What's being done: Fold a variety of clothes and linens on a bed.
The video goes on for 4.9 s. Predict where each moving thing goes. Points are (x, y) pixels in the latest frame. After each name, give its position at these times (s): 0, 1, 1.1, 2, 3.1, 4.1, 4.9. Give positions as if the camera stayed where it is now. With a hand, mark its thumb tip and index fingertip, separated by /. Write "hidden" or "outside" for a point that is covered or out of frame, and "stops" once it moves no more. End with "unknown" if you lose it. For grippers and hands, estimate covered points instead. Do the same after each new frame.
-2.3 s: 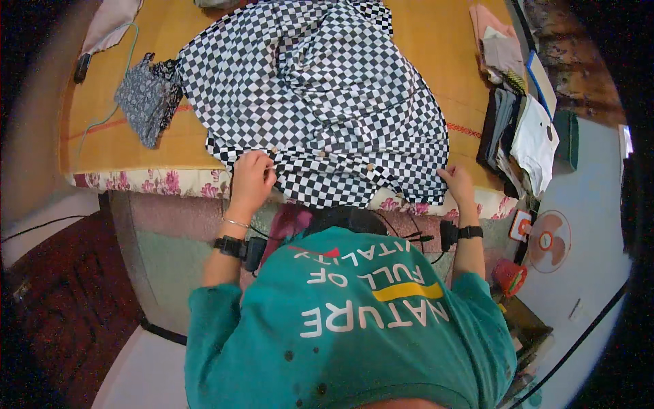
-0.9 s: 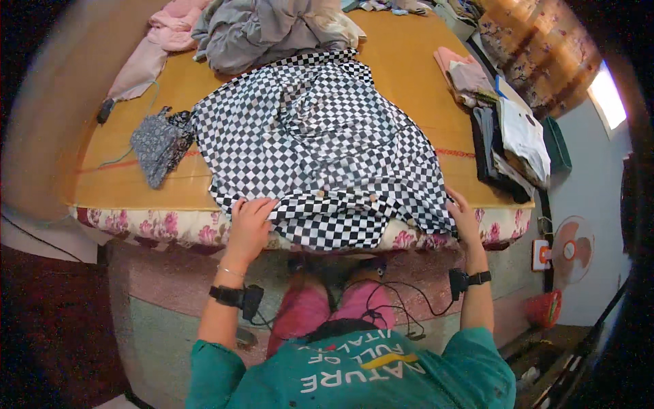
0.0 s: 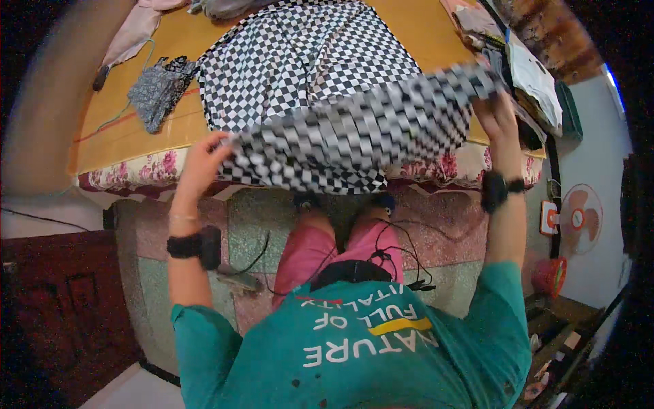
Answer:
black-and-white checkered shirt: (322, 102) (305, 106) (308, 107) (318, 108) (327, 98) (321, 104) (320, 122)
left hand: (232, 153)/(231, 141) (295, 186)/(301, 192) (289, 194)/(292, 198) (226, 172)/(210, 165) (229, 153)/(221, 146) (221, 135)/(222, 130) (266, 158)/(256, 134)
right hand: (497, 86)/(480, 69) (455, 112)/(456, 102) (466, 122)/(466, 110) (472, 143)/(474, 128) (413, 76)/(406, 65) (435, 51)/(433, 36) (430, 134)/(431, 112)

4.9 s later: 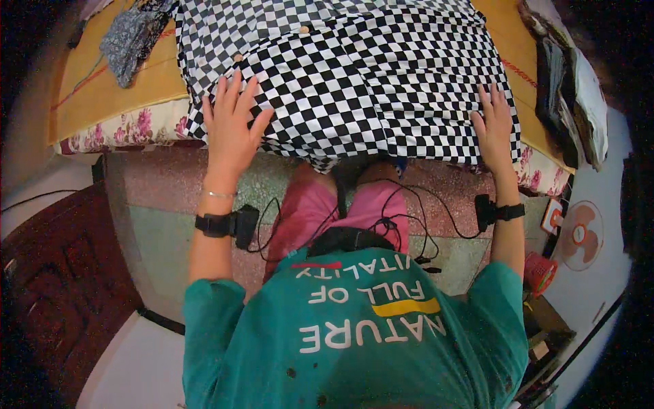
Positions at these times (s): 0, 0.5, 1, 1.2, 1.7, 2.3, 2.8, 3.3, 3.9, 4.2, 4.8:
black-and-white checkered shirt: (342, 72) (341, 69) (339, 67) (339, 66) (331, 46) (336, 50) (335, 48) (339, 46) (338, 40) (333, 28) (316, 29)
left hand: (266, 113)/(254, 82) (255, 151)/(251, 143) (265, 160)/(262, 158) (265, 159)/(257, 159) (234, 108)/(228, 112) (257, 63)/(250, 59) (272, 65)/(271, 57) (277, 61)/(278, 50) (265, 58)/(257, 44) (236, 27)/(227, 19) outside
right hand: (474, 113)/(482, 89) (513, 155)/(523, 148) (518, 163)/(520, 166) (517, 163)/(522, 162) (462, 39)/(461, 32) (442, 28)/(437, 17) (446, 18)/(441, 11) (449, 22)/(445, 15) (448, 14)/(441, 4) outside outside

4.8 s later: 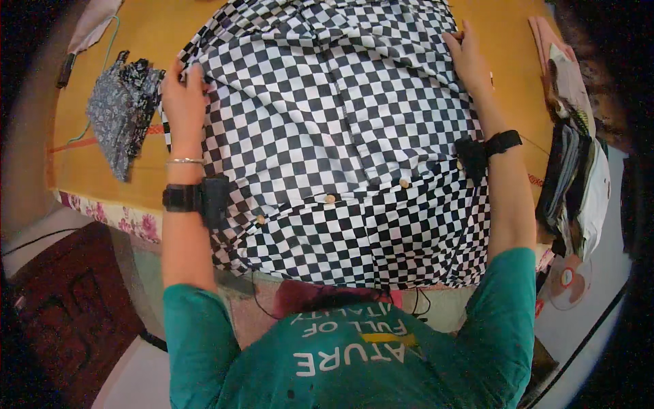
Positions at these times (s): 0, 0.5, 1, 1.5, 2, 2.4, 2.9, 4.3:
black-and-white checkered shirt: (337, 148) (350, 167) (356, 189) (355, 178) (343, 172) (348, 179) (327, 195) (346, 214)
light blue garment: hidden hidden hidden hidden hidden hidden (380, 126) (351, 64)
maroon garment: hidden hidden hidden hidden hidden (491, 56) (491, 56) (352, 29)
beige garment with black stripes: hidden hidden hidden hidden hidden hidden (433, 162) (446, 194)
pale gray garment: hidden hidden hidden hidden hidden hidden (529, 113) (427, 46)
left hand: (201, 63)/(182, 58) (196, 69)/(189, 64) (223, 172)/(216, 162) (221, 96)/(207, 73) (190, 93)/(184, 81) (228, 202)/(227, 190) (246, 219)/(247, 195) (343, 18)/(345, 1)
right hand: (444, 36)/(460, 24) (480, 44)/(476, 36) (502, 135)/(507, 120) (471, 97)/(473, 70) (465, 63)/(464, 51) (497, 100)/(503, 82) (488, 126)/(493, 108) (435, 213)/(435, 178)

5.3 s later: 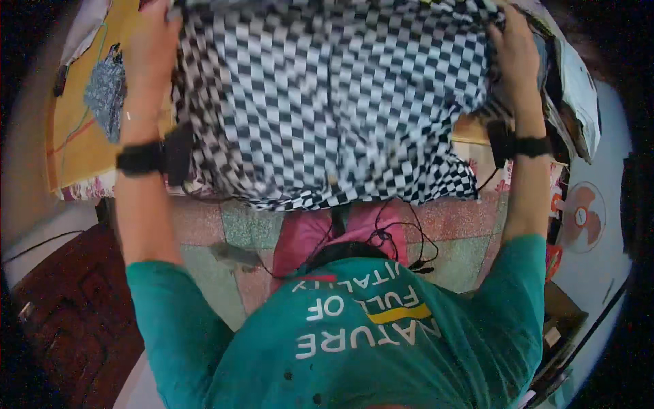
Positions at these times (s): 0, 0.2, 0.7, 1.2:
black-and-white checkered shirt: (327, 107) (334, 93) (335, 102) (342, 100)
left hand: (178, 15)/outside outside (175, 175)/(161, 165) (238, 178)/(222, 172)
right hand: (491, 23)/(500, 4) (504, 19)/(512, 4) (477, 143)/(487, 120) (477, 181)/(487, 178)

